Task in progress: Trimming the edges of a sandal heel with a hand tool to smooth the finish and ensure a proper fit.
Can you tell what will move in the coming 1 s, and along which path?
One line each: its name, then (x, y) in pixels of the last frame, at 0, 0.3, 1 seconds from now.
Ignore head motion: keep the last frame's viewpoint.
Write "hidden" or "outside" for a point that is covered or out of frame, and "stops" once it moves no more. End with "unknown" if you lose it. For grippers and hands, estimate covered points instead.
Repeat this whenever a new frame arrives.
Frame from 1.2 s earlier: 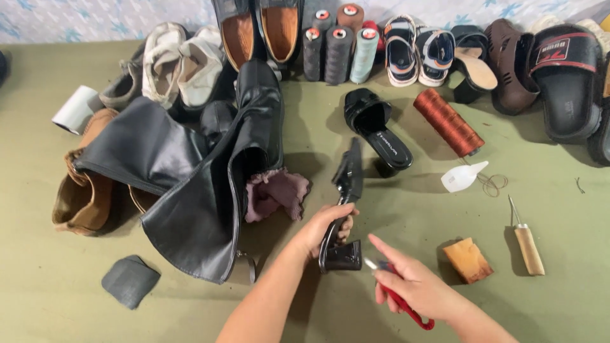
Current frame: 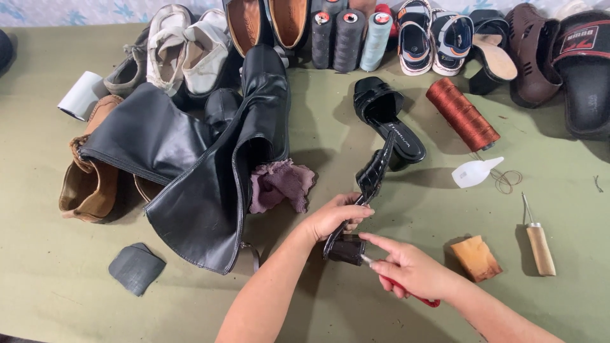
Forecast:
red-handled cutting pliers: (400, 282) (387, 269) (386, 269)

